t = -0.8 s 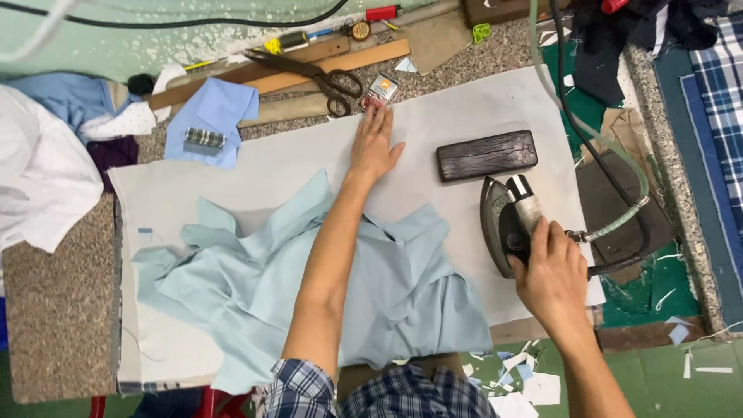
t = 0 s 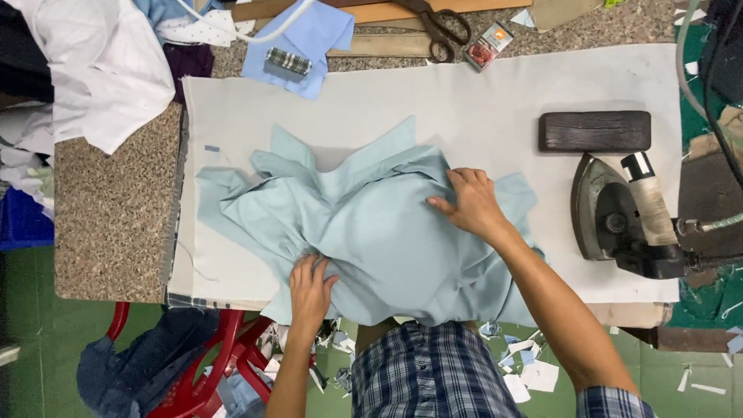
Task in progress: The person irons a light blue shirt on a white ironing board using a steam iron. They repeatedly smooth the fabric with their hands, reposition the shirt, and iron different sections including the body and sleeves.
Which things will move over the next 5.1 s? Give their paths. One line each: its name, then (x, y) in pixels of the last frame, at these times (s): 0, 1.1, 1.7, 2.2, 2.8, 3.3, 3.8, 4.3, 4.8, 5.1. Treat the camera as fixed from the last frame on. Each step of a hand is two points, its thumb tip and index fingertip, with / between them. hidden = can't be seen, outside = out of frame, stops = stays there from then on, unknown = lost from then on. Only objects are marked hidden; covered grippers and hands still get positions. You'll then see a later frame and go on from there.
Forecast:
steam iron: (625, 217) (625, 217) (625, 217) (625, 217) (625, 217) (616, 242) (422, 274) (400, 247) (427, 281) (378, 238)
left hand: (336, 274)/(327, 262) (316, 245)/(309, 235) (410, 252)/(411, 214) (390, 256)/(401, 215) (444, 310)/(447, 263) (416, 281)/(431, 242) (383, 230)/(397, 187) (328, 158)/(358, 126) (293, 174)/(315, 131) (247, 187)/(263, 136)
right hand: (432, 200)/(447, 179) (476, 225)/(485, 222) (442, 262)/(458, 246) (404, 325)/(400, 298) (618, 253)/(682, 220) (613, 226)/(637, 214) (407, 259)/(437, 261) (373, 233)/(398, 238) (410, 265)/(440, 271) (337, 228)/(364, 228)

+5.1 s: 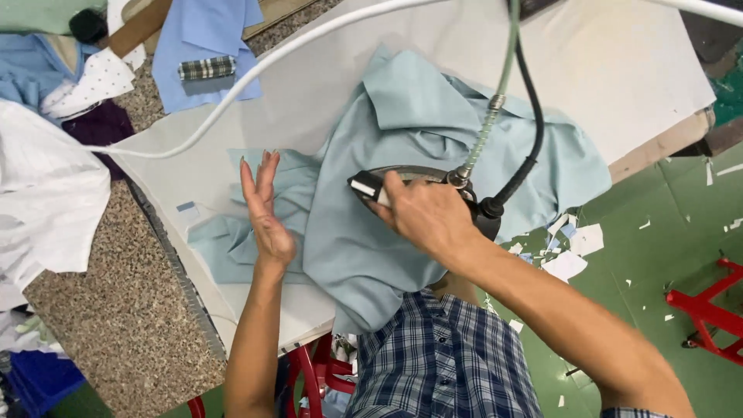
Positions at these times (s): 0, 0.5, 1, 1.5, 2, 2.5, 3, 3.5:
light blue shirt: (383, 192) (383, 192) (383, 192) (383, 192) (407, 193) (420, 203) (410, 221) (410, 221)
steam iron: (418, 200) (529, 212) (647, 66) (653, 34) (653, 34) (650, 39) (561, 189) (463, 204)
left hand: (263, 224)/(243, 160) (430, 236)/(386, 198) (467, 213)/(419, 202) (465, 273)/(424, 266) (484, 279)/(471, 284) (485, 223)/(456, 183) (388, 310)/(353, 296) (410, 355)/(362, 345)
right hand: (376, 212)/(402, 197) (513, 248)/(520, 212) (643, 46)/(666, 29) (644, 60)/(654, 24) (535, 106)/(546, 102) (641, 18)/(660, 12) (550, 182)/(559, 169) (421, 203)/(438, 182)

